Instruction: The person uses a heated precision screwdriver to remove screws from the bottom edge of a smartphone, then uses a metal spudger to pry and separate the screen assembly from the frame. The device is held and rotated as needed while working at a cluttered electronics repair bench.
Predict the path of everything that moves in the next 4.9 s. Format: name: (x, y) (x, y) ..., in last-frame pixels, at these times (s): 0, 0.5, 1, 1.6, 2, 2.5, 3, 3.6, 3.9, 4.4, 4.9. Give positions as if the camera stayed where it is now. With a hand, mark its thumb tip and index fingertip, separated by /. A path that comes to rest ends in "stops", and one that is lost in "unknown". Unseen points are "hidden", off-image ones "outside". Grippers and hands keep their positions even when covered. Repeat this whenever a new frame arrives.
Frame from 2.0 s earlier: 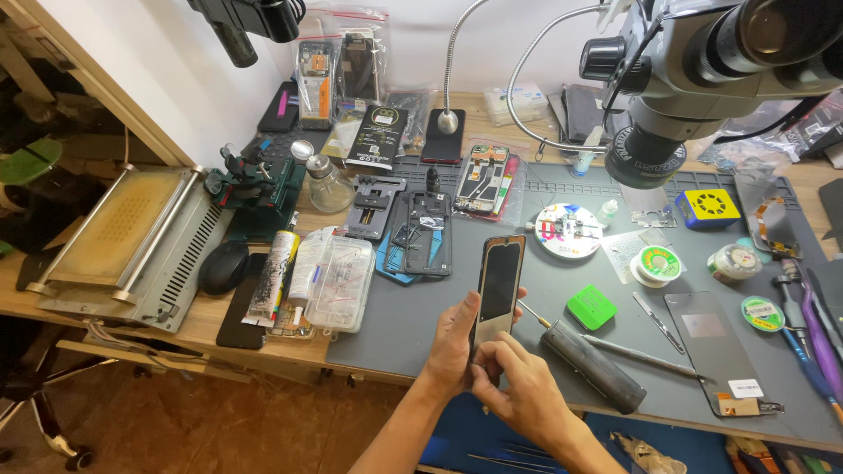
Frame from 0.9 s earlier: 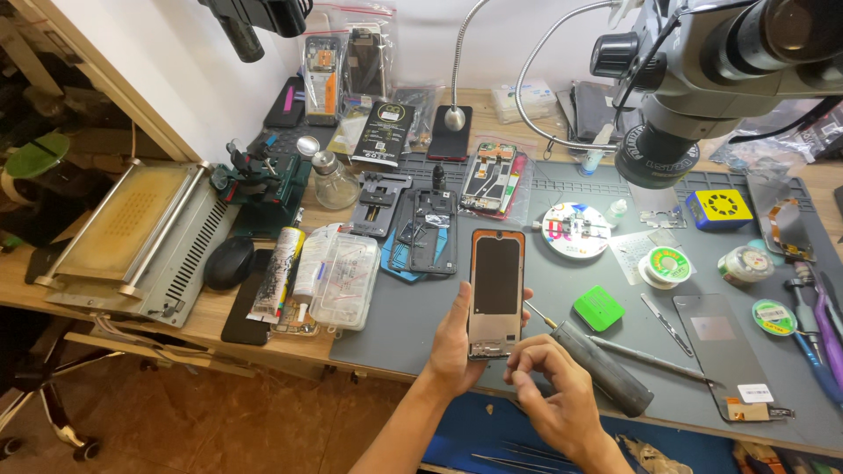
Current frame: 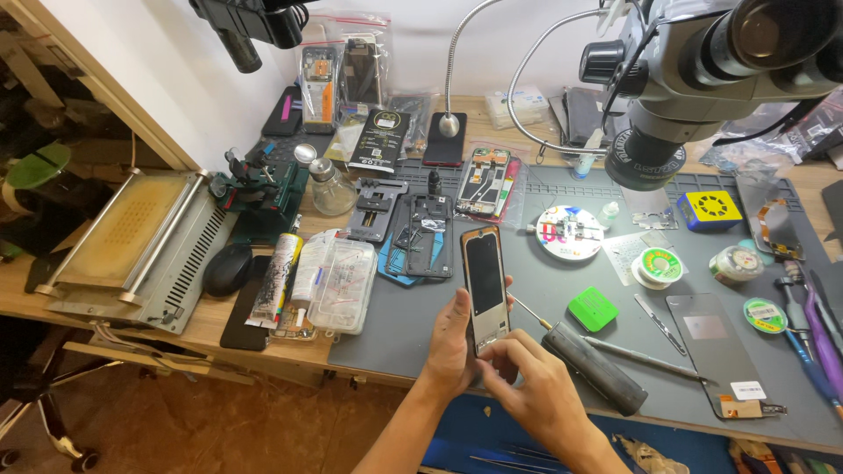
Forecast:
smartphone frame with black and orange inner panel: (486, 290) (498, 295) (485, 287) (497, 290) (490, 290) (483, 288) (500, 297) (494, 296) (468, 290) stops
dark gray electric screwdriver tool with thin metal shaft: (590, 366) (590, 366) (590, 366) (590, 366) (590, 366) (590, 366) (590, 366) (590, 366) (584, 365) (603, 384) (598, 394)
left hand: (460, 289)/(501, 282) (468, 292)/(516, 288) (465, 296)/(493, 273) (474, 300)/(505, 277) (463, 292)/(505, 277) (449, 286)/(499, 271) (469, 294)/(515, 289) (458, 285)/(517, 294) (435, 279)/(480, 264) (426, 278)/(481, 267) (433, 278)/(491, 273)
right hand: (483, 365)/(485, 363) (489, 369)/(490, 373) (489, 361)/(488, 351) (497, 362)/(497, 367) (524, 346)/(521, 360) (487, 372)/(487, 351) (484, 369)/(491, 367) (489, 373)/(493, 374) (554, 360)/(577, 318) (588, 391)/(585, 344) (576, 406)/(571, 359)

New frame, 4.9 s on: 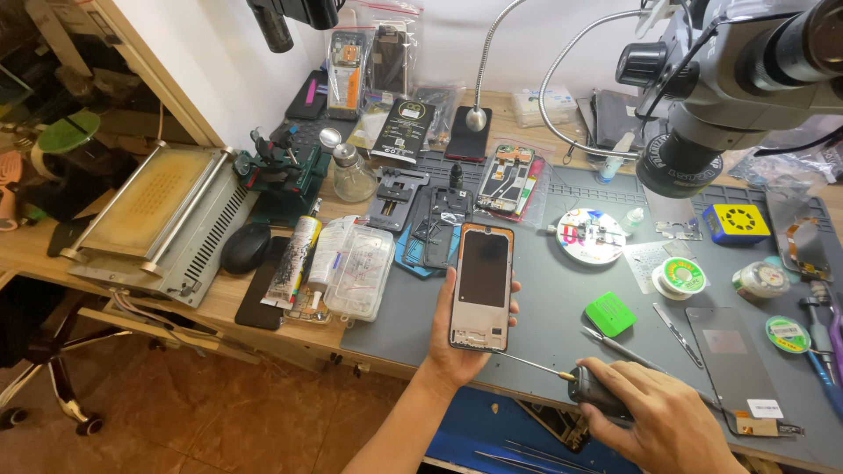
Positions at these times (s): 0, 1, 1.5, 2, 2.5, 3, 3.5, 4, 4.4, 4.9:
dark gray electric screwdriver tool with thin metal shaft: (610, 398) (598, 397) (594, 397) (591, 397) (587, 397) (584, 396) (580, 396) (576, 394) (573, 394) (570, 403)
left hand: (452, 269)/(510, 269) (450, 268)/(501, 263) (450, 269)/(500, 261) (449, 269)/(499, 261) (449, 269)/(499, 261) (451, 269)/(502, 263) (453, 270)/(505, 266) (456, 269)/(509, 269) (454, 270)/(506, 266) (448, 271)/(496, 259)
right hand: (586, 408)/(584, 361) (574, 407)/(576, 361) (570, 406)/(571, 363) (569, 406)/(567, 364) (564, 405)/(564, 361) (562, 404)/(559, 360) (558, 403)/(555, 360) (555, 403)/(552, 360) (553, 402)/(550, 359) (552, 410)/(553, 366)

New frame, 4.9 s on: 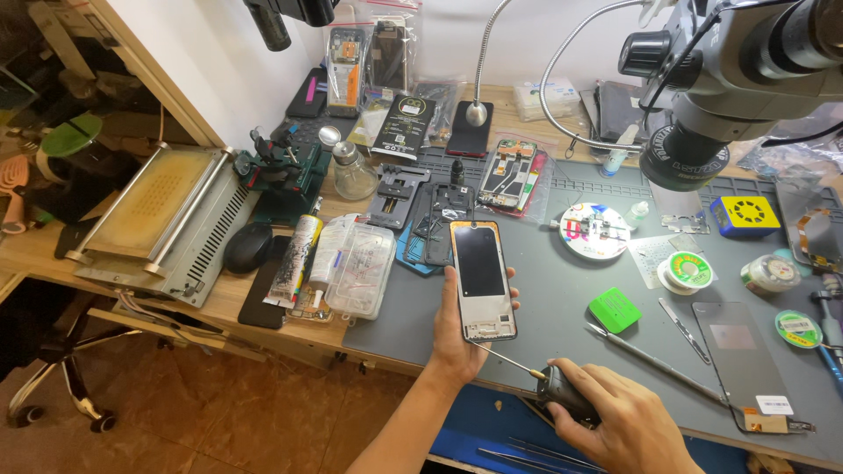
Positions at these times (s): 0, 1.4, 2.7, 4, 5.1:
smartphone frame with black and orange inner panel: (482, 282) (463, 275) stops
dark gray electric screwdriver tool with thin metal shaft: (573, 400) (547, 421) (533, 433) (525, 424) (522, 418)
left hand: (448, 269)/(496, 256) (429, 276)/(467, 249) (428, 291)/(464, 259) (433, 294)/(463, 260) (436, 295)/(466, 259)
right hand: (555, 408)/(556, 363) (531, 424)/(536, 385) (521, 431)/(520, 397) (514, 422)/(513, 390) (511, 416)/(509, 386)

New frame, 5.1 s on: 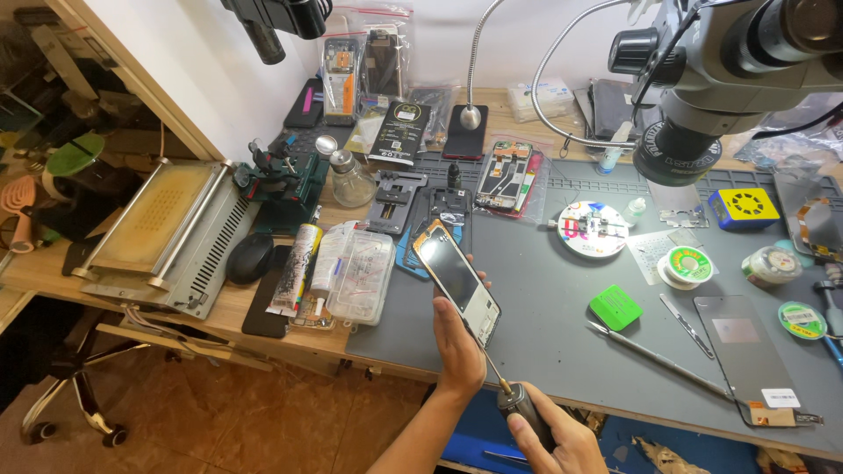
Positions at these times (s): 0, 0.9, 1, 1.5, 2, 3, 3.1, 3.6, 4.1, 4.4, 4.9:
smartphone frame with black and orange inner panel: (456, 280) (461, 277) (461, 277) (464, 278) (464, 277) (470, 276) (470, 276) (476, 276) stops
dark gray electric screwdriver tool with thin metal shaft: (527, 420) (524, 409) (523, 409) (522, 406) (521, 401) (521, 392) (521, 392) (523, 387) (524, 384) (521, 381) (519, 378)
left hand: (436, 300)/(465, 263) (438, 294)/(468, 260) (437, 294)/(468, 259) (442, 295)/(467, 260) (442, 295)/(466, 260) (456, 296)/(469, 257) (458, 297)/(468, 258) (464, 296)/(472, 257) stops
right hand: (515, 418)/(513, 388) (513, 407)/(510, 376) (512, 407)/(511, 377) (511, 405)/(510, 374) (510, 400)/(506, 371) (510, 390)/(506, 359) (510, 390)/(506, 359) (513, 384)/(509, 356) (513, 382)/(508, 353) (511, 381)/(510, 347) (510, 376)/(509, 345)

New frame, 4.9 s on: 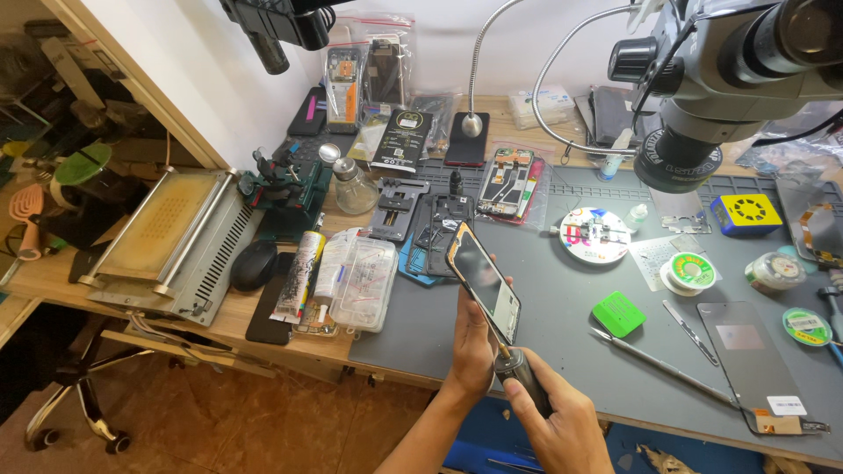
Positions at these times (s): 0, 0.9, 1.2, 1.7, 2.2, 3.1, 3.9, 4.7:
smartphone frame with black and orange inner panel: (485, 282) (495, 284) (501, 286) (501, 286) (494, 296) (483, 311) (491, 313) (497, 313)
dark gray electric screwdriver tool with thin metal shaft: (523, 384) (526, 377) (531, 377) (520, 385) (612, 354) (640, 351) (666, 360) (647, 359)
left hand: (470, 302)/(481, 261) (484, 306)/(494, 263) (488, 309)/(504, 267) (489, 307)/(500, 270) (463, 277)/(517, 273) (458, 298)/(498, 308) (449, 277)/(489, 299) (450, 276)/(492, 298)
right hand: (513, 383)/(512, 352) (516, 377)/(515, 342) (521, 376)/(520, 341) (519, 372)/(501, 349) (598, 354)/(594, 318) (623, 355)/(622, 314) (651, 374)/(642, 330) (630, 376)/(616, 331)

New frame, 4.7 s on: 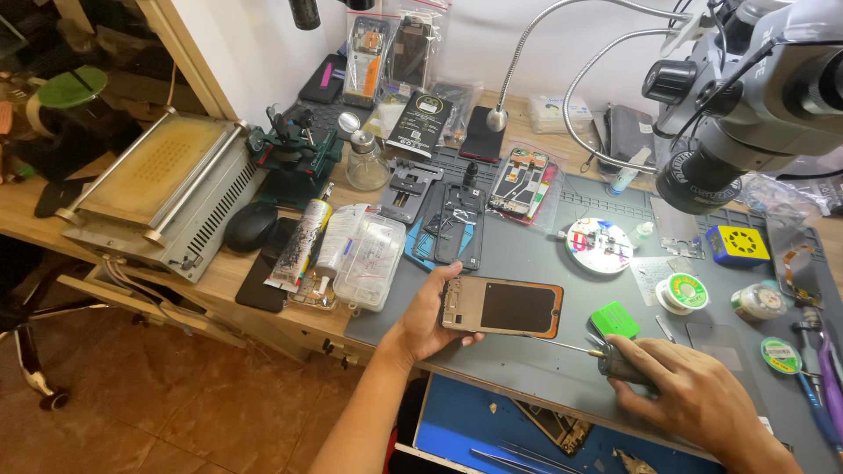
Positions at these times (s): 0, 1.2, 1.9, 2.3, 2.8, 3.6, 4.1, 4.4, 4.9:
dark gray electric screwdriver tool with thin metal shaft: (637, 369) (609, 358) (595, 356) (597, 354) (591, 355) (598, 352) (584, 353) stops
right hand: (618, 383)/(612, 338) (589, 373)/(582, 330) (576, 373)/(571, 326) (576, 369)/(574, 326) (572, 368)/(571, 325) (577, 369)/(575, 325) (561, 369)/(558, 324) stops

